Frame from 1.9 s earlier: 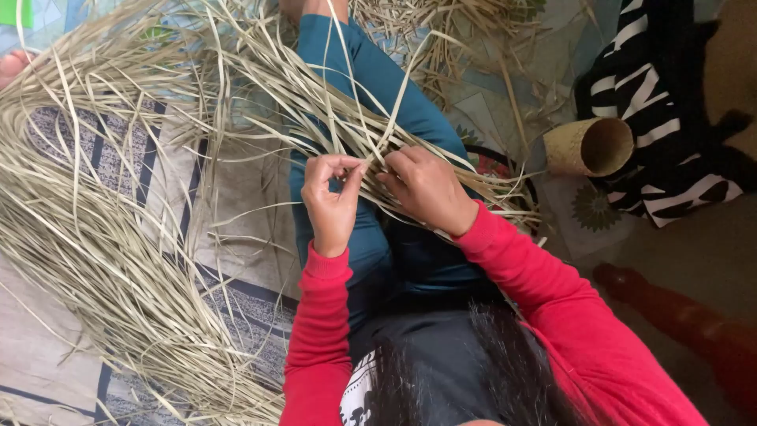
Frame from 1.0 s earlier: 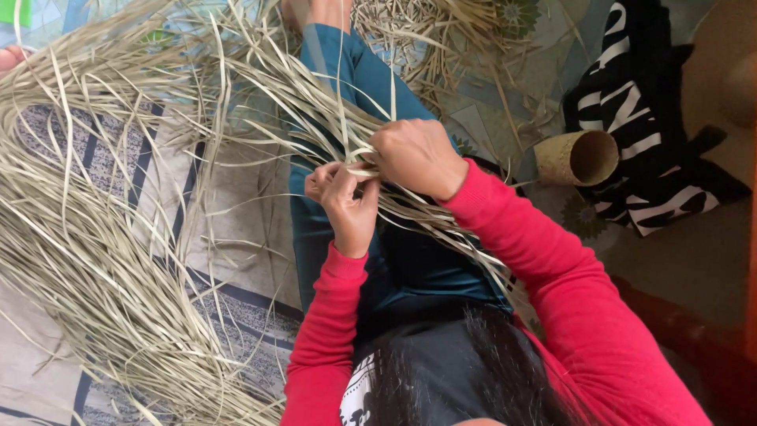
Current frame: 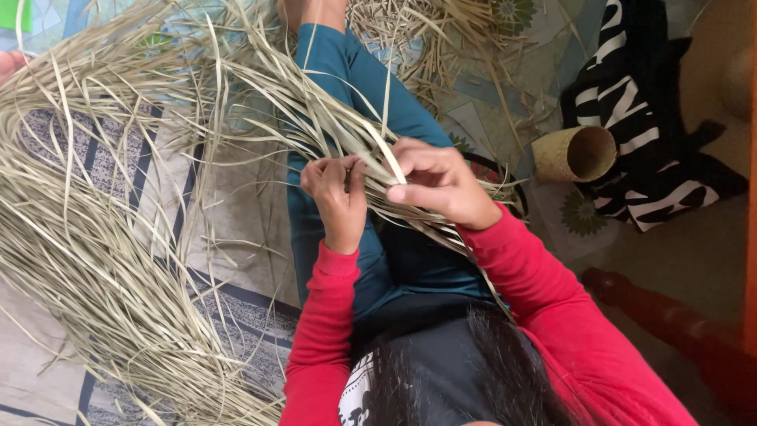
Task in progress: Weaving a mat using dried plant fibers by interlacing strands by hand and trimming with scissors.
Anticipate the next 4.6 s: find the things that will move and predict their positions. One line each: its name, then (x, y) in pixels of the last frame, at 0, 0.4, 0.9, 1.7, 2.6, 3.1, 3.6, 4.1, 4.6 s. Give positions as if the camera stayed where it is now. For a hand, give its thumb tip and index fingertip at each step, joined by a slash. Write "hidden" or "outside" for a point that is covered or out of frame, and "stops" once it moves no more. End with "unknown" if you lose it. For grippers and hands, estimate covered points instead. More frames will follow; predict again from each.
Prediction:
partly woven mat of dried fiber strips: (371, 168) (373, 167) (369, 173) (377, 168) (377, 168) (377, 159) (387, 163) (389, 166) (388, 170)
left hand: (360, 157)/(359, 175) (366, 157)/(364, 168) (375, 164)/(368, 184) (362, 162)/(374, 164) (385, 154)/(376, 168) (376, 155)/(377, 161) (369, 148)/(375, 138) (378, 152)/(377, 155) (381, 146)/(371, 149)
right hand: (384, 198)/(395, 192) (389, 184)/(395, 174) (354, 180)/(370, 188) (387, 182)/(402, 179) (379, 190)/(391, 192) (366, 147)/(374, 136) (395, 164)/(399, 156) (397, 163)/(405, 152) (390, 162)/(382, 157)

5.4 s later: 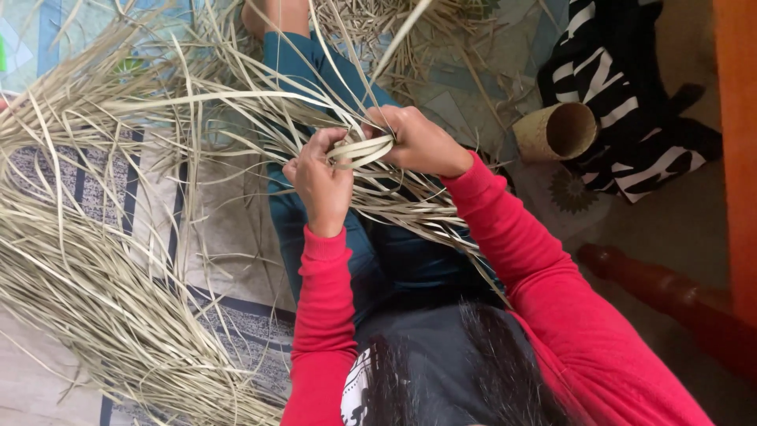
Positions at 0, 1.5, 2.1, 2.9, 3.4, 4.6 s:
partly woven mat of dried fiber strips: (363, 159) (378, 157) (376, 162) (364, 160) (345, 163) (328, 160)
left hand: (352, 144)/(347, 136) (361, 143)/(362, 144) (357, 146)/(356, 141) (349, 140)/(346, 128) (159, 111)/(197, 93) (301, 190)/(303, 179)
right hand: (370, 155)/(373, 141) (387, 124)/(378, 113) (419, 109)/(417, 81) (384, 162)/(384, 140) (404, 182)/(407, 138) (332, 198)/(334, 192)

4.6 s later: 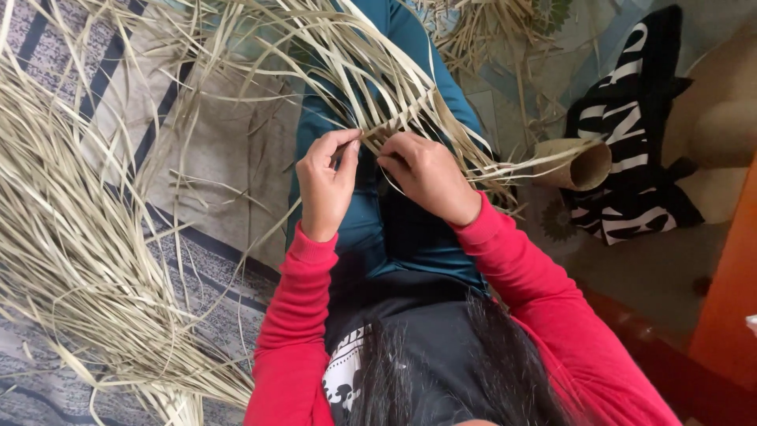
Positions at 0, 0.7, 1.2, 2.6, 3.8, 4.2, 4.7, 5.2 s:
partly woven mat of dried fiber strips: (393, 121) (396, 123) (398, 120) (415, 118) (410, 115) (398, 116) (405, 119) (406, 120)
left hand: (354, 142)/(360, 131) (370, 146)/(366, 151) (365, 144)/(362, 144) (376, 138)/(376, 147) (386, 132)/(377, 151) (385, 141)/(381, 140) (380, 130)/(378, 140) (388, 127)/(382, 143)
right hand: (380, 161)/(385, 156) (391, 165)/(380, 167) (394, 166)/(382, 165) (395, 160)/(401, 161) (386, 136)/(392, 149) (362, 129)/(384, 123) (391, 164)/(408, 165) (400, 157)/(417, 149)

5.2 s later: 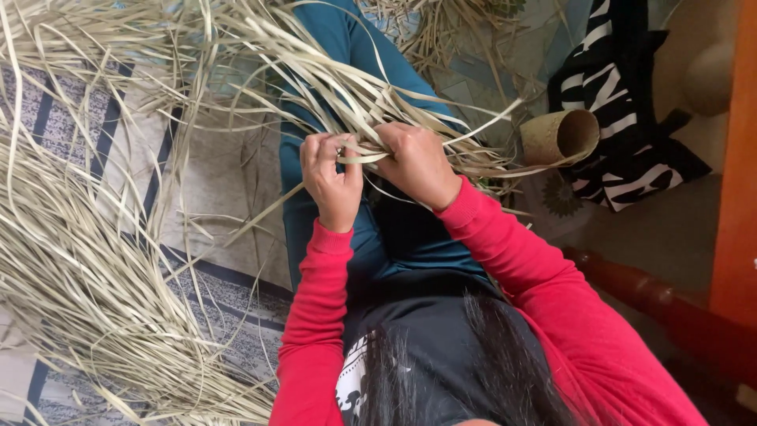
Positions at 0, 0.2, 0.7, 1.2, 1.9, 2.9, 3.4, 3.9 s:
partly woven mat of dried fiber strips: (371, 124) (373, 124) (371, 124) (372, 129) (354, 134) (361, 125) (367, 130) (367, 145)
left hand: (353, 135)/(351, 151) (354, 138)/(351, 154) (357, 142)/(356, 149) (362, 147)/(354, 157) (345, 135)/(340, 146) (319, 149)/(319, 133) (335, 139)/(342, 144) (328, 167)/(333, 167)
right hand: (376, 160)/(389, 150) (365, 161)/(379, 142) (373, 163)/(382, 152) (368, 163)/(378, 178) (337, 192)/(315, 188) (359, 148)/(343, 144) (372, 185)/(362, 176) (544, 183)/(567, 200)

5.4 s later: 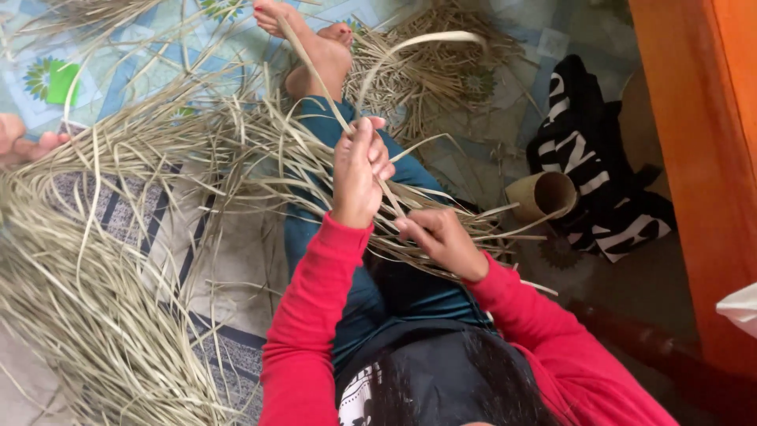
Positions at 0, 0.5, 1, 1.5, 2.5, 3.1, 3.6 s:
partly woven mat of dried fiber strips: (373, 195) (355, 195) (350, 208) (353, 201) (355, 194) stops
single pale dried fiber strip: hidden hidden hidden hidden (407, 158) (403, 161) (435, 154)
left hand: (361, 119)/(378, 124) (253, 98)/(282, 86) (213, 112)/(241, 97) (149, 127)/(179, 100) (372, 214)/(366, 193) (334, 235)/(341, 233) (197, 284)/(203, 281)
right hand: (404, 224)/(406, 243) (433, 290)/(431, 284) (455, 300)/(453, 294) (462, 308)/(449, 305) (382, 198)/(373, 191) (397, 171)/(390, 167) (450, 144)/(443, 139)

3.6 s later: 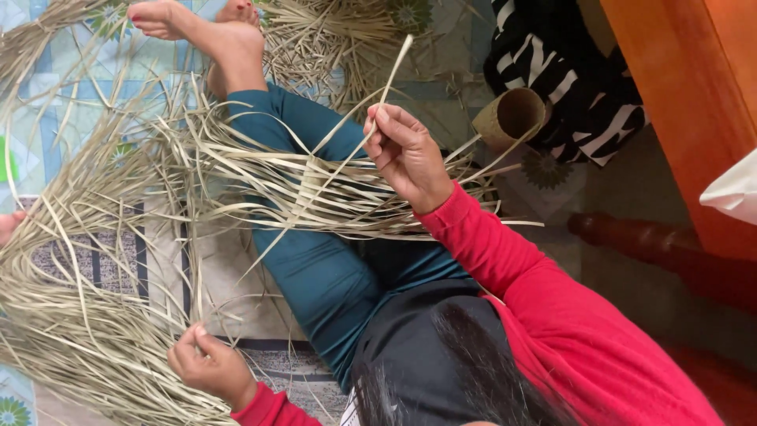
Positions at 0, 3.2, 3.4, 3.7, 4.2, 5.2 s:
partly woven mat of dried fiber strips: (311, 189) (305, 204) (304, 205) (316, 202) stops
single pale dried fiber strip: hidden hidden (294, 222) (296, 204) (296, 206) (307, 195)
left hand: (198, 331)/(202, 325) (111, 299)/(119, 302) (287, 238)/(294, 230) (288, 223)/(292, 219) (290, 225)/(282, 225) (295, 225)/(302, 233)
right hand: (382, 115)/(373, 112) (315, 230)/(302, 216) (302, 226)/(283, 221) (297, 202)/(296, 197) (304, 194)/(306, 190) (294, 225)/(303, 221)

